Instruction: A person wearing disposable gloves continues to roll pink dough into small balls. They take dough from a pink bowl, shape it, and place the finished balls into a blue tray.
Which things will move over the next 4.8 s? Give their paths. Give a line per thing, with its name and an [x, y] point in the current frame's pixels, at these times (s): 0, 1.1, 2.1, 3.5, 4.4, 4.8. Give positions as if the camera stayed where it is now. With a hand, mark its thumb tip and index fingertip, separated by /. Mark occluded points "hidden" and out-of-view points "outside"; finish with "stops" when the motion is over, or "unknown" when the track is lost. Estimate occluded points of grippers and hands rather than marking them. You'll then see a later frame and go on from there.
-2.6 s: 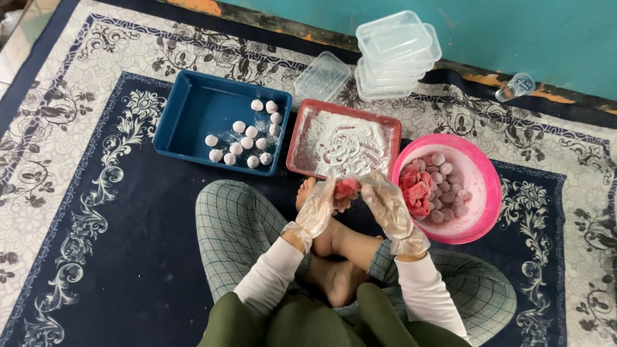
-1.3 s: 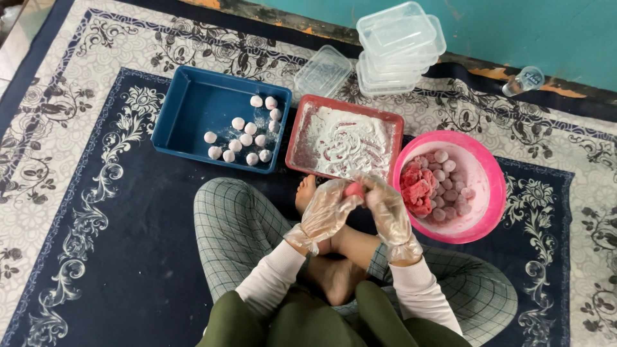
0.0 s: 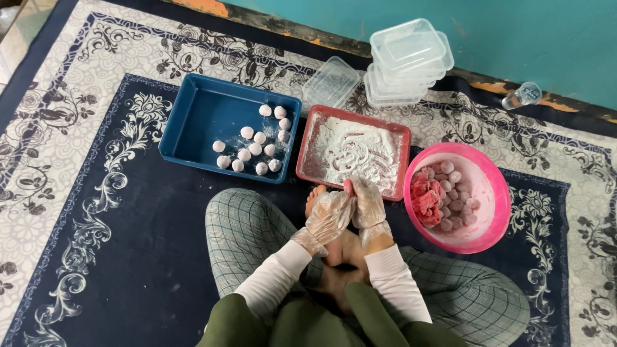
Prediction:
small piece of pink dough: [348, 186] [339, 191] [337, 194] [342, 188] [335, 193] [336, 198]
left hand: [344, 196]/[332, 193] [347, 194]/[331, 196] [326, 198]/[323, 200] [344, 191]/[331, 196] [343, 189]/[338, 199] [347, 198]/[341, 202]
right hand: [349, 181]/[343, 186] [342, 181]/[341, 193] [331, 200]/[338, 181] [338, 175]/[334, 188] [330, 200]/[335, 189] [343, 205]/[337, 191]

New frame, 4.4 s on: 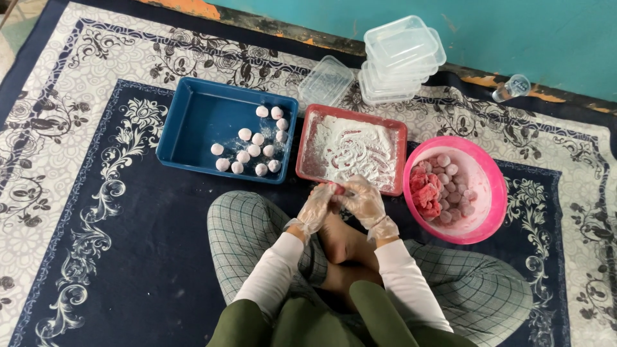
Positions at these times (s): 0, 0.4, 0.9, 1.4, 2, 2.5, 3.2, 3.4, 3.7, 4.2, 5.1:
small piece of pink dough: [337, 190] [339, 195] [341, 193] [342, 185] [346, 181] [343, 185] [339, 185] [339, 186] [338, 186] [342, 183] [350, 182]
left hand: [346, 186]/[341, 196] [350, 194]/[344, 198] [343, 196]/[333, 192] [325, 190]/[327, 197] [346, 189]/[336, 198] [335, 184]/[329, 190] [341, 184]/[344, 189] [347, 184]/[346, 193] [343, 191]/[338, 192] [336, 187]/[330, 188] [348, 192]/[337, 191]
right hand: [333, 197]/[338, 186] [346, 201]/[340, 188] [336, 200]/[331, 185] [337, 184]/[334, 189] [345, 172]/[346, 179] [340, 186]/[343, 181] [337, 190]/[336, 176] [333, 188]/[331, 178] [338, 182]/[334, 187] [339, 187]/[342, 191] [346, 182]/[349, 181]

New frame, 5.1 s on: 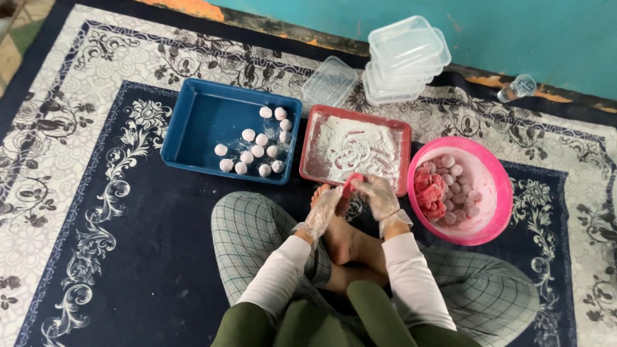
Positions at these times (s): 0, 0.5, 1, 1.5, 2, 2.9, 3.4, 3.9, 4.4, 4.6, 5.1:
small piece of pink dough: [352, 182] [340, 192] [342, 190] [341, 198] [343, 191] [350, 186] [339, 191] [339, 189] [345, 198] [345, 195] [345, 186]
left hand: [350, 193]/[339, 192] [336, 187]/[333, 190] [334, 194]/[329, 192] [331, 197]/[326, 191] [345, 197]/[330, 191] [338, 201]/[325, 200] [329, 192]/[322, 186] [340, 189]/[331, 188] [347, 195]/[333, 193] [343, 196]/[328, 187] [345, 191]/[332, 189]
right hand: [348, 183]/[351, 182] [338, 198]/[338, 186] [331, 202]/[333, 186] [331, 197]/[336, 198] [345, 183]/[341, 197] [349, 174]/[346, 185] [344, 192]/[345, 186] [351, 187]/[349, 181] [336, 205]/[330, 188] [340, 195]/[339, 192] [346, 180]/[340, 193]

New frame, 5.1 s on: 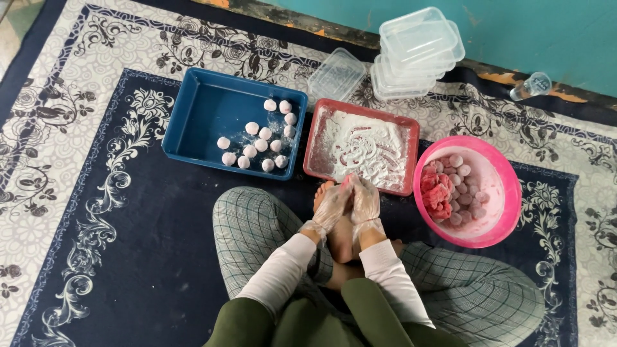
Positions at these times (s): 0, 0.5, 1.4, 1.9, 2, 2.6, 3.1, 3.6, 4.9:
left hand: [349, 185]/[335, 183] [351, 194]/[334, 188] [343, 184]/[338, 187] [354, 189]/[336, 184] [353, 190]/[335, 181] [351, 192]/[342, 193] [352, 189]/[337, 189] stops
right hand: [350, 175]/[344, 188] [353, 168]/[353, 175] [349, 199]/[344, 188] [347, 202]/[342, 184] [345, 198]/[341, 190] [349, 179]/[349, 191] [351, 172]/[348, 184] [354, 184]/[353, 180] [354, 181]/[352, 192]

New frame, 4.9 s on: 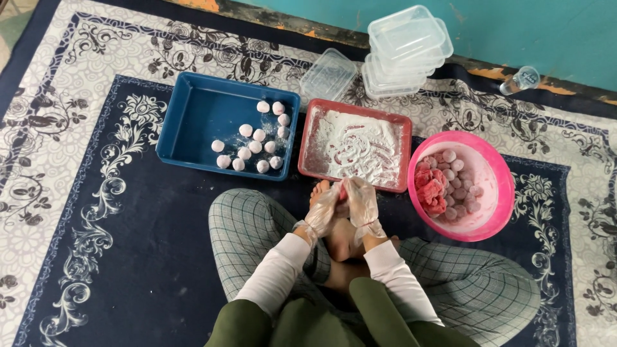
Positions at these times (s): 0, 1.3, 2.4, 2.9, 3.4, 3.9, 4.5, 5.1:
small piece of pink dough: [343, 192] [345, 193] [350, 193] [349, 180] [357, 183] [357, 182] [344, 194] [346, 196]
left hand: [335, 188]/[331, 187] [349, 191]/[342, 193] [331, 187]/[329, 189] [345, 189]/[332, 190] [346, 191]/[330, 190] [333, 190]/[330, 186] [331, 195]/[332, 182] [345, 191]/[331, 188]
right hand: [346, 179]/[344, 191] [346, 187]/[341, 184] [344, 190]/[347, 195] [347, 172]/[339, 193] [351, 175]/[348, 188] [353, 182]/[353, 175] [368, 198]/[360, 185] [347, 201]/[346, 183]

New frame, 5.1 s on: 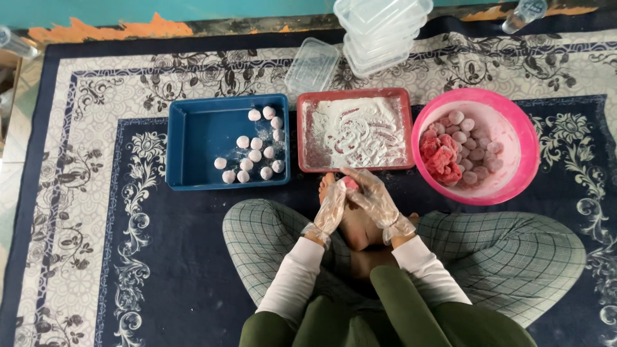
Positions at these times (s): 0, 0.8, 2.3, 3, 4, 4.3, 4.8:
small piece of pink dough: [349, 183] [349, 170] [342, 179] [349, 186] [353, 174] [357, 171] [359, 169]
left hand: [350, 178]/[338, 178] [348, 174]/[338, 177] [349, 185]/[332, 178] [354, 182]/[351, 191] [356, 180]/[338, 174] [361, 182]/[336, 178] [358, 181]/[337, 180]
right hand: [346, 190]/[341, 172] [349, 168]/[345, 179] [348, 189]/[343, 182] [341, 190]/[336, 178] [354, 168]/[352, 186] [356, 167]/[351, 182] [356, 159]/[352, 173]

